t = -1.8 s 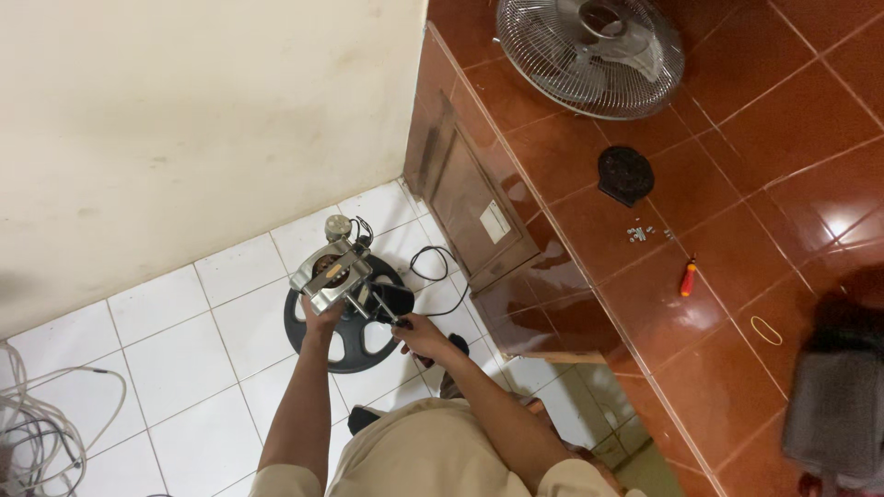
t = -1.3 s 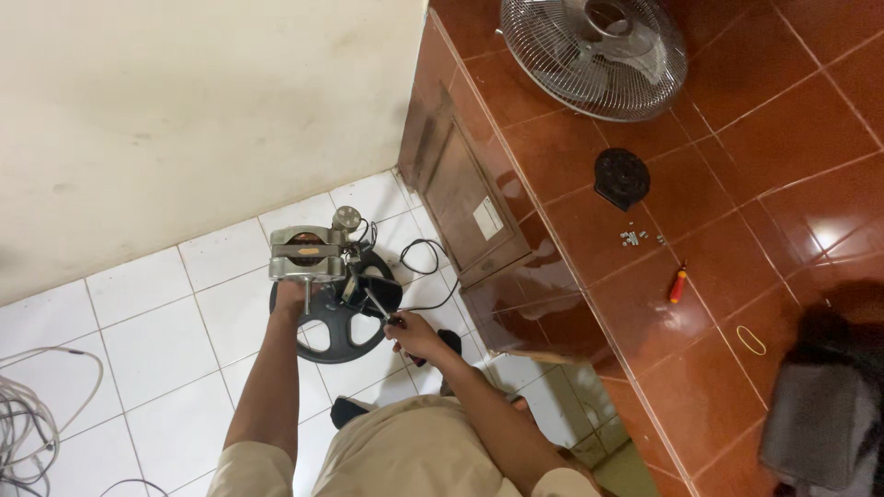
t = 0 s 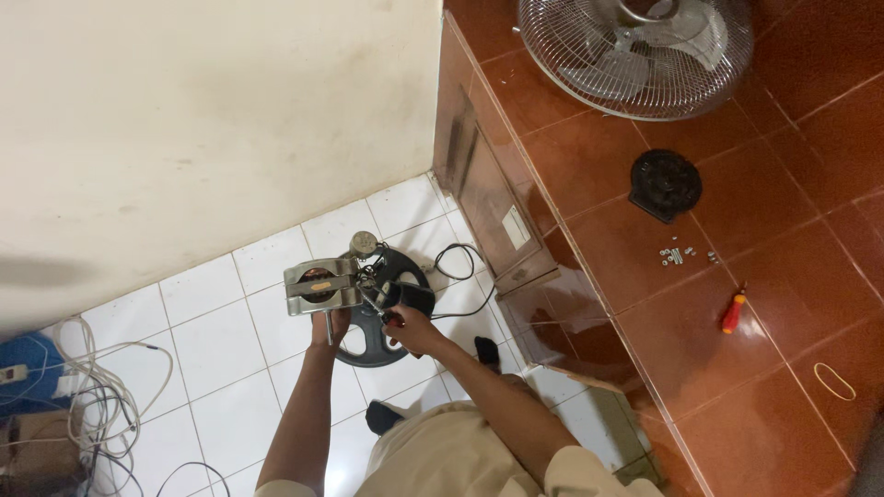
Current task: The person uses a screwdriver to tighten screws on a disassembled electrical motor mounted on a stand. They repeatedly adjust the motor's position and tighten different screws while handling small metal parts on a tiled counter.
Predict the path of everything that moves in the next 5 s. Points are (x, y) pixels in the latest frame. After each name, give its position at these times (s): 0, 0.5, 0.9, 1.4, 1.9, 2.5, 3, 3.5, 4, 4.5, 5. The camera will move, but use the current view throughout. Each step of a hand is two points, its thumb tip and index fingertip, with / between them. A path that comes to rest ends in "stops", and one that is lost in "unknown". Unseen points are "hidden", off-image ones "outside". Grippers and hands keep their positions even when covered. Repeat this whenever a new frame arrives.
metal fan motor on a stand: (322, 286) (321, 282) (322, 282) (326, 282) (326, 284) (307, 285) (278, 265) (275, 256) (287, 258) (295, 254) (302, 256)
left hand: (346, 293)/(348, 285) (346, 291)/(347, 285) (346, 290)/(347, 283) (347, 290)/(346, 283) (345, 296)/(347, 290) (339, 300)/(337, 291) (329, 290)/(324, 285) (322, 282)/(320, 276) (335, 282)/(325, 271) (341, 280)/(338, 278) (344, 281)/(338, 276)

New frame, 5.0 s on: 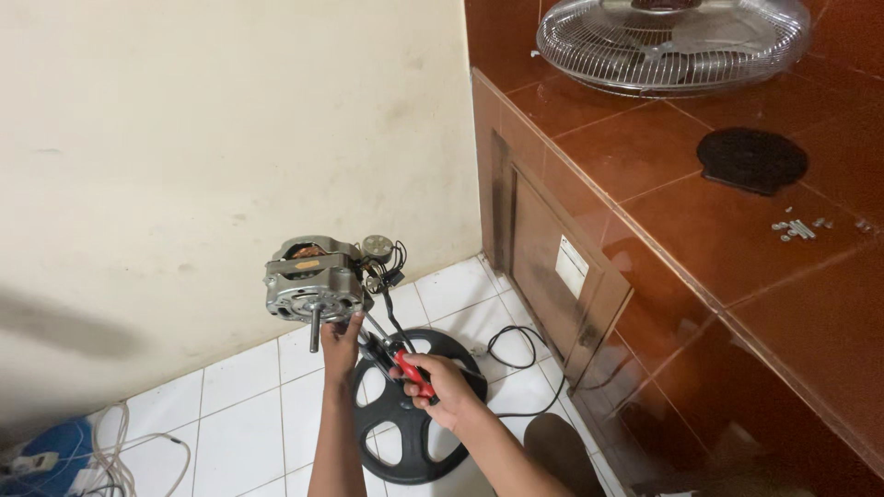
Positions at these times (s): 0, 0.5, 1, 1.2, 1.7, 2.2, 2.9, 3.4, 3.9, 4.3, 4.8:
left hand: (359, 313)/(354, 309) (366, 312)/(362, 316) (362, 314)/(358, 308) (363, 315)/(362, 316) (361, 315)/(362, 323) (358, 316)/(357, 320) (346, 324)/(351, 317) (329, 320)/(348, 317) (327, 317)/(341, 317) (329, 319)/(336, 319) (319, 310)/(327, 314)
right hand: (410, 355)/(400, 360) (409, 349)/(393, 371) (406, 347)/(400, 371) (407, 347)/(400, 371) (393, 360)/(411, 358) (423, 353)/(406, 357) (395, 364)/(416, 350) (444, 355)/(423, 358) (404, 375)/(414, 355) (426, 355)/(430, 349) (407, 357)/(426, 340)

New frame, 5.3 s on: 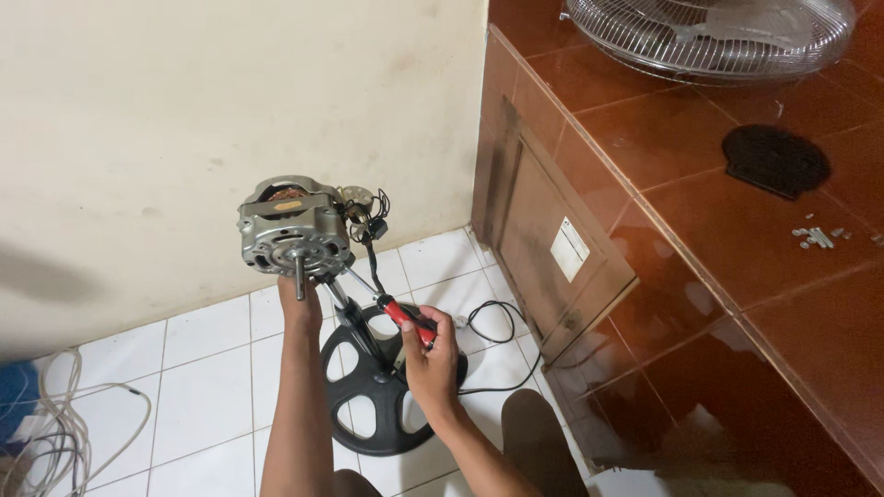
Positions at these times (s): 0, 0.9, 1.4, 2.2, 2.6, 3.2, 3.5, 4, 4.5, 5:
left hand: (301, 259)/(310, 250) (317, 249)/(320, 244) (315, 246)/(318, 242) (311, 243)/(315, 240) (310, 243)/(313, 239) (310, 245)/(313, 240) (311, 244)/(317, 241) (311, 249)/(317, 244) (313, 242)/(319, 239) (314, 242)/(322, 237)
right hand: (407, 324)/(420, 311) (411, 326)/(420, 311) (420, 324)/(421, 313) (396, 336)/(406, 317) (406, 326)/(406, 319) (389, 341)/(393, 323) (411, 333)/(410, 320) (405, 336)/(413, 320) (416, 316)/(415, 320) (413, 317)/(413, 314)

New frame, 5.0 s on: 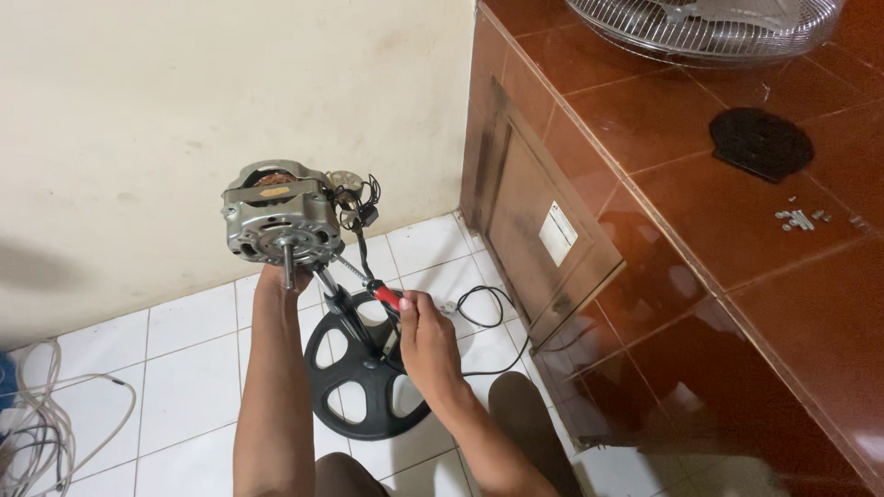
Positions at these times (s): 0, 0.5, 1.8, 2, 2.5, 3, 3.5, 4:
metal fan motor on a stand: (280, 214) (285, 215) (286, 211) (290, 212) (294, 210) (280, 204) (284, 229) (290, 231)
left hand: (302, 227)/(310, 222) (300, 226)/(307, 222) (301, 225)/(306, 221) (305, 228)/(309, 223) (308, 230)/(314, 229) (299, 224)/(300, 220) (298, 249)/(300, 244) (299, 242)/(302, 238)
right hand: (405, 301)/(404, 298) (380, 323)/(402, 295) (398, 315)/(397, 301) (398, 320)/(400, 303) (415, 303)/(397, 304) (385, 302)/(397, 288) (401, 312)/(396, 308) (391, 312)/(385, 312)

